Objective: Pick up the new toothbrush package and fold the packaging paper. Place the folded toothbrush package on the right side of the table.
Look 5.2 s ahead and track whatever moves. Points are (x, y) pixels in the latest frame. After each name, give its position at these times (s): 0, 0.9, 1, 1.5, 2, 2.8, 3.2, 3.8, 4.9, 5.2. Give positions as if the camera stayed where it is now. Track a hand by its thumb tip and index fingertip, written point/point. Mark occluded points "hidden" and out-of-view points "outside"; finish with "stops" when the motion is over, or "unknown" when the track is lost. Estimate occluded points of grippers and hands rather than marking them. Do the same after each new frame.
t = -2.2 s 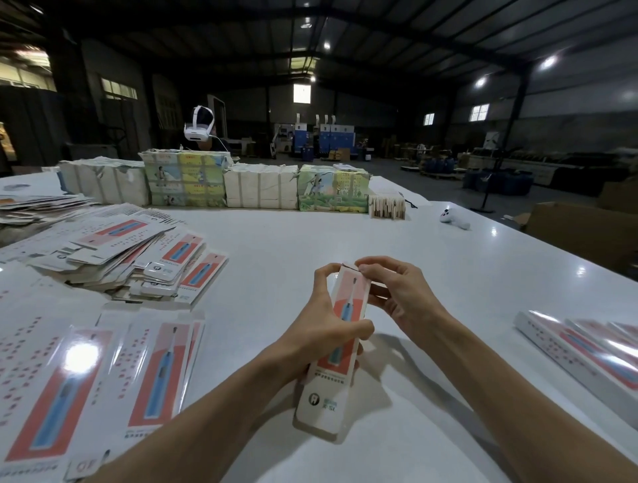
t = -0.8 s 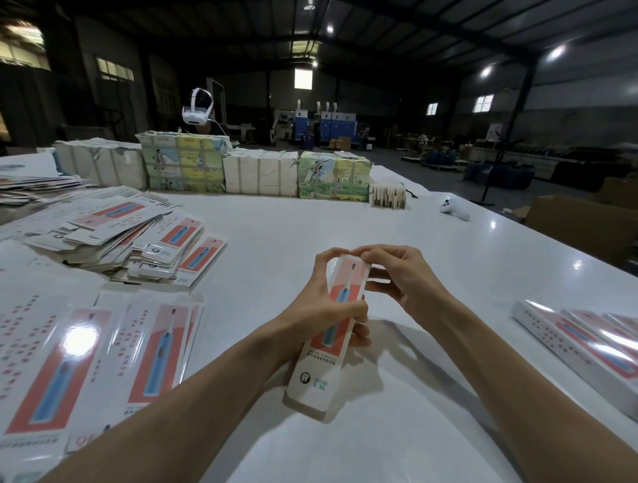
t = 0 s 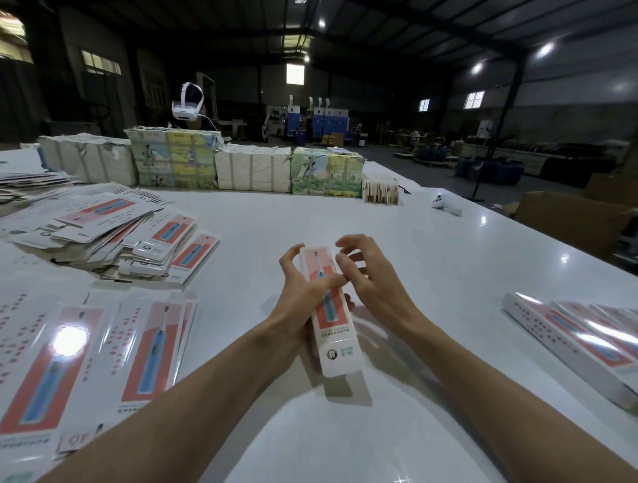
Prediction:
white and pink toothbrush box: (330, 309) (407, 298) (457, 321) (559, 337) (571, 330) stops
white and pink toothbrush box: (145, 357) (145, 357) (145, 357) (145, 357) (145, 357) (143, 374) (144, 341) (328, 303) (330, 317) (323, 310)
left hand: (344, 276)/(306, 247) (351, 273)/(349, 269) (358, 297)/(369, 298) (367, 311)/(382, 317) (354, 296)/(371, 306) (200, 348)/(146, 309) (182, 323)/(157, 311) (337, 272)/(336, 281) (334, 248)/(354, 285) (324, 250)/(352, 280)
right hand: (340, 254)/(339, 245) (390, 304)/(403, 283) (433, 317)/(443, 298) (534, 344)/(541, 312) (371, 272)/(367, 279) (359, 275)/(346, 278) (354, 276)/(340, 280) (360, 267)/(348, 273) (353, 249)/(337, 256) (348, 249)/(343, 244)

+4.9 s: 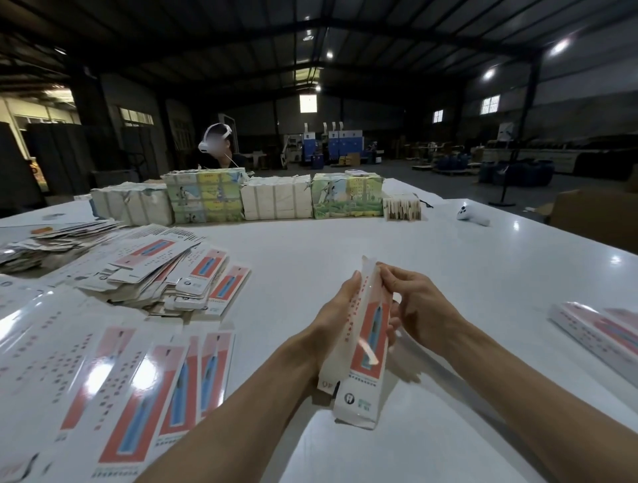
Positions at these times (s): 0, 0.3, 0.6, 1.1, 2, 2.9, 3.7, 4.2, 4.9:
white and pink toothbrush box: (363, 341) (356, 335) (357, 329) (366, 332) (363, 340) (364, 345) (377, 338) (357, 324) (586, 349)
left hand: (361, 272)/(384, 307) (351, 274)/(382, 302) (333, 272)/(366, 292) (347, 263)/(359, 263) (398, 314)/(368, 269) (405, 326)/(371, 262) (393, 292)/(356, 267) (334, 264)/(354, 275) (405, 342)/(419, 346)
right hand: (380, 271)/(365, 279) (375, 272)/(369, 267) (369, 273)/(370, 262) (374, 269)/(379, 253) (392, 259)/(386, 256) (395, 265)/(382, 267) (379, 272)/(378, 262) (347, 299)/(352, 291) (564, 350)/(563, 320)

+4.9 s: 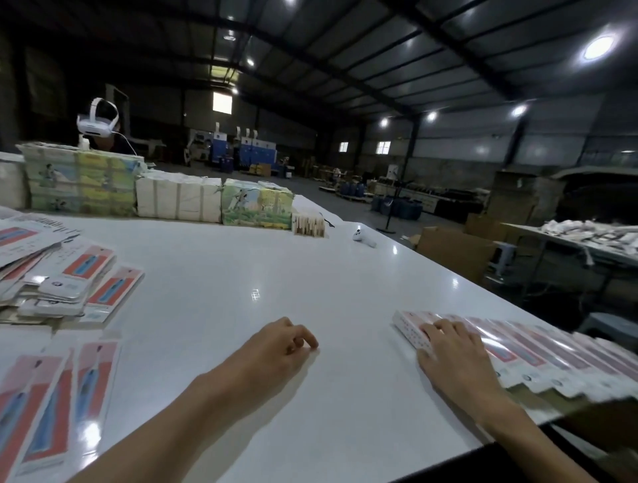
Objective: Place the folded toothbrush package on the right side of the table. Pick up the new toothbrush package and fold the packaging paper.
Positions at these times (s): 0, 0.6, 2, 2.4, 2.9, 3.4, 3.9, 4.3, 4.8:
white and pink toothbrush box: (15, 410) (15, 410) (208, 317) (273, 330) (269, 336) (276, 337) (277, 330) (259, 323) (273, 328)
left hand: (305, 344)/(316, 347) (301, 346)/(313, 347) (217, 289)/(209, 295) (276, 297)/(276, 303) (262, 279)/(280, 308) (265, 287)/(288, 313) (276, 285)/(297, 312) (258, 286)/(279, 299) (262, 282)/(259, 263)
right hand: (417, 344)/(418, 323) (323, 301)/(323, 301) (303, 311)/(293, 316) (303, 299)/(296, 295) (275, 283)/(274, 282) (289, 273)/(286, 295) (297, 266)/(283, 281) (274, 283)/(278, 272) (281, 277)/(283, 261)

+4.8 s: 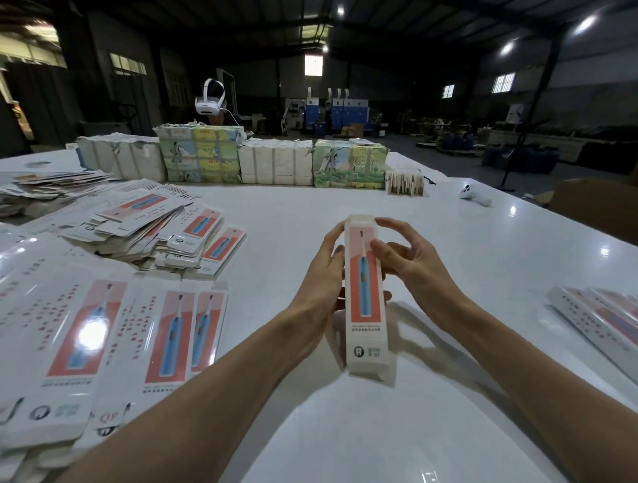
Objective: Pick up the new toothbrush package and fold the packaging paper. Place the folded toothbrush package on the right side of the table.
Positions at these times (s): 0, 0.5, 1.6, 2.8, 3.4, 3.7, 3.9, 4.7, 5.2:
white and pink toothbrush box: (364, 294) (361, 301) (363, 312) (353, 311) (353, 286) (383, 275) (476, 294) hidden hidden
white and pink toothbrush box: (162, 341) (162, 341) (162, 341) (162, 341) (162, 341) (162, 341) (162, 341) (162, 341) (164, 363)
left hand: (351, 243)/(348, 222) (393, 283)/(353, 233) (399, 298)/(371, 239) (386, 290)/(356, 242) (329, 233)/(345, 249) (358, 237)/(345, 234) (376, 280)/(380, 270) (382, 309)/(398, 314) (226, 305)/(181, 291)
right hand: (373, 237)/(376, 220) (371, 243)/(365, 233) (391, 238)/(383, 239) (378, 247)/(373, 249) (343, 267)/(353, 269) (370, 288)/(380, 259) (461, 302)/(464, 276) (431, 269)/(435, 257) (374, 278)/(366, 282)

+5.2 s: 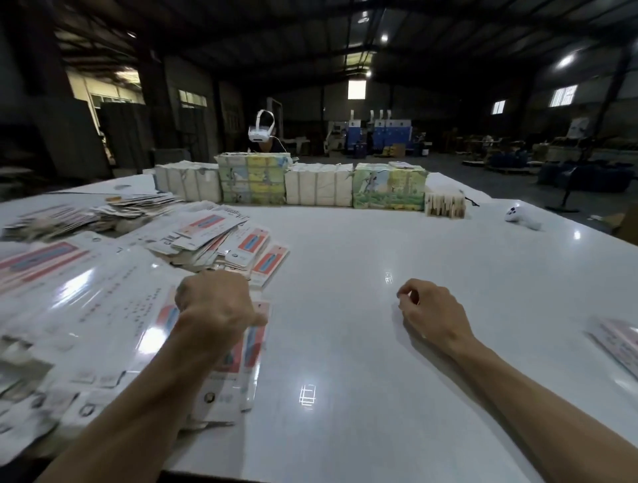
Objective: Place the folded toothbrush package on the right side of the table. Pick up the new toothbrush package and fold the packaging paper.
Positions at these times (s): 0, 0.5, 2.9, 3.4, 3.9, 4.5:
white and pink toothbrush box: (221, 357) (224, 331) (389, 313) (384, 318) (387, 327) (389, 329)
left hand: (273, 312)/(237, 297) (248, 313)/(232, 308) unknown
right hand: (407, 297)/(400, 300) (408, 300)/(396, 301) (400, 268)/(406, 254) (399, 271)/(398, 260) (421, 267)/(416, 264) (418, 263)/(413, 267)

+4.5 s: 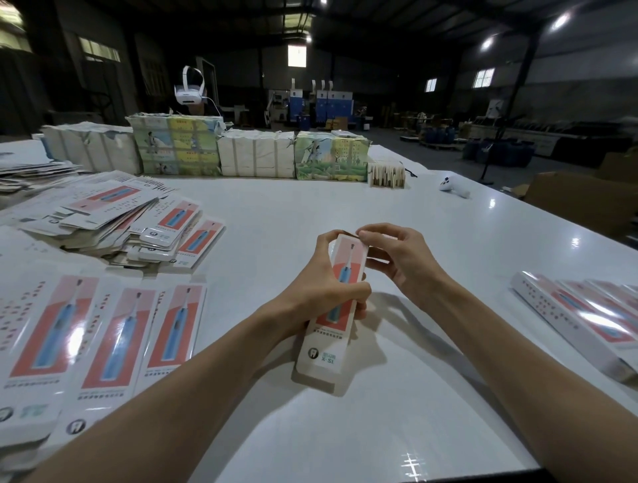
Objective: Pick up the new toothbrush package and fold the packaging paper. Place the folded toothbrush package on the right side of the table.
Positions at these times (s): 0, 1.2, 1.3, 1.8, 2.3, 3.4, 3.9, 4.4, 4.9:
white and pink toothbrush box: (335, 304) (330, 303) (332, 299) (327, 282) (390, 256) (571, 334) hidden hidden hidden
white and pink toothbrush box: (46, 331) (46, 331) (46, 331) (46, 331) (46, 331) (46, 331) (46, 331) (36, 336) (26, 341)
left hand: (369, 290)/(350, 236) (361, 282)/(336, 236) (362, 277)/(331, 233) (307, 221)/(319, 235) (359, 268)/(356, 246) (347, 293)/(364, 301) (239, 257)/(216, 242) (147, 323)/(67, 286) (96, 319)/(8, 272)
right hand: (363, 232)/(358, 236) (354, 240)/(347, 240) (351, 238)/(346, 235) (324, 253)/(332, 263) (380, 269)/(392, 244) (364, 248)/(364, 255) (355, 256)/(342, 259) (353, 258)/(341, 262) (349, 260)/(338, 264)

